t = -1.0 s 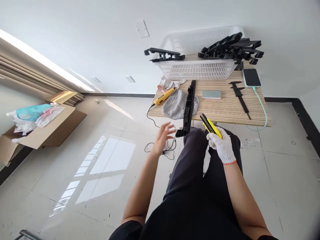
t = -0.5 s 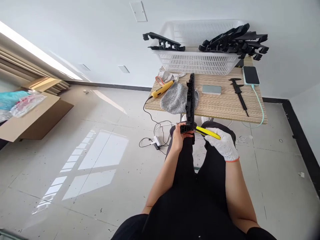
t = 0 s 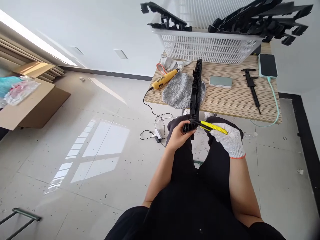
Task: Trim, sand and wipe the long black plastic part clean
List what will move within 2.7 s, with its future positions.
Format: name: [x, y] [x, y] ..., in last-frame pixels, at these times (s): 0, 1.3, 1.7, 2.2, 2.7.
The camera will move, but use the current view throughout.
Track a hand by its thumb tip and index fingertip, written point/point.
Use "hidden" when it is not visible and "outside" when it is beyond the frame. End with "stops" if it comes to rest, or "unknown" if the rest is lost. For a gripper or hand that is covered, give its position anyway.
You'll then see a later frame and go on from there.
yellow utility knife: hidden [211, 129] [214, 132] [215, 138] [216, 144]
left hand: [195, 130]/[191, 124] [195, 131]/[192, 124] [197, 132]/[193, 125] [197, 136]/[197, 126] [198, 136]/[198, 126]

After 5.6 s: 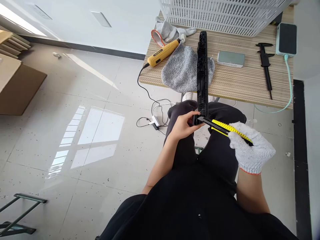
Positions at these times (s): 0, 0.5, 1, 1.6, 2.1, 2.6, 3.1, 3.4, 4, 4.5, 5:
yellow utility knife: hidden hidden [216, 134] [207, 138] [210, 148] [209, 147] [207, 146] [207, 146] [207, 144] [209, 142] [213, 134]
left hand: [203, 125]/[201, 115] [201, 125]/[200, 115] [199, 126]/[200, 115] [197, 127]/[201, 116] [200, 126]/[201, 115] [200, 126]/[200, 116] stops

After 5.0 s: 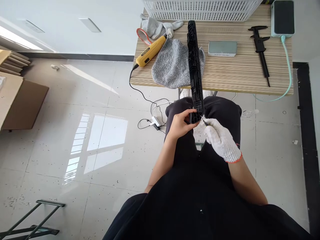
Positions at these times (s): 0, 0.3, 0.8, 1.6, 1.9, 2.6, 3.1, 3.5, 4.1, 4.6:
long black plastic part: [195, 71] [195, 71] [195, 71] [195, 72] [196, 75] stops
left hand: [199, 122]/[197, 113] [197, 123]/[197, 112] [195, 124]/[197, 112] [201, 127]/[198, 113] [202, 130]/[198, 114] [201, 129]/[197, 114] [200, 129]/[197, 114] stops
right hand: [206, 127]/[201, 124] [201, 131]/[197, 117] [200, 131]/[199, 118] [201, 130]/[199, 116] [201, 132]/[197, 118] [201, 130]/[196, 118] stops

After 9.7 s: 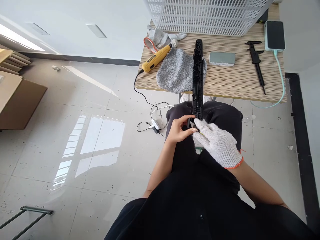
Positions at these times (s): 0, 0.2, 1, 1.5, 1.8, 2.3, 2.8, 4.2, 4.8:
yellow utility knife: [202, 133] [202, 133] [202, 135] [202, 135] [202, 134] [202, 135] [205, 134] [212, 129] [210, 128]
right hand: [196, 133]/[197, 119] [196, 134]/[197, 120] [196, 134]/[199, 120] [196, 133]/[201, 120] [197, 133]/[201, 120] [197, 132]/[200, 119] [197, 132]/[199, 118] [204, 123]/[196, 117] [204, 124]/[196, 117]

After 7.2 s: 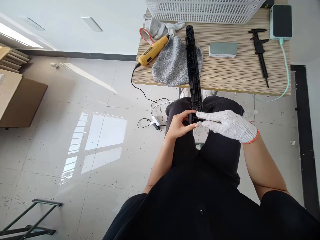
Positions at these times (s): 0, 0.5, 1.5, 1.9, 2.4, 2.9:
right hand: [204, 124]/[197, 114] [202, 126]/[197, 115] [198, 126]/[195, 115] [196, 126]/[194, 115] [197, 125]/[196, 113] [198, 127]/[198, 117]

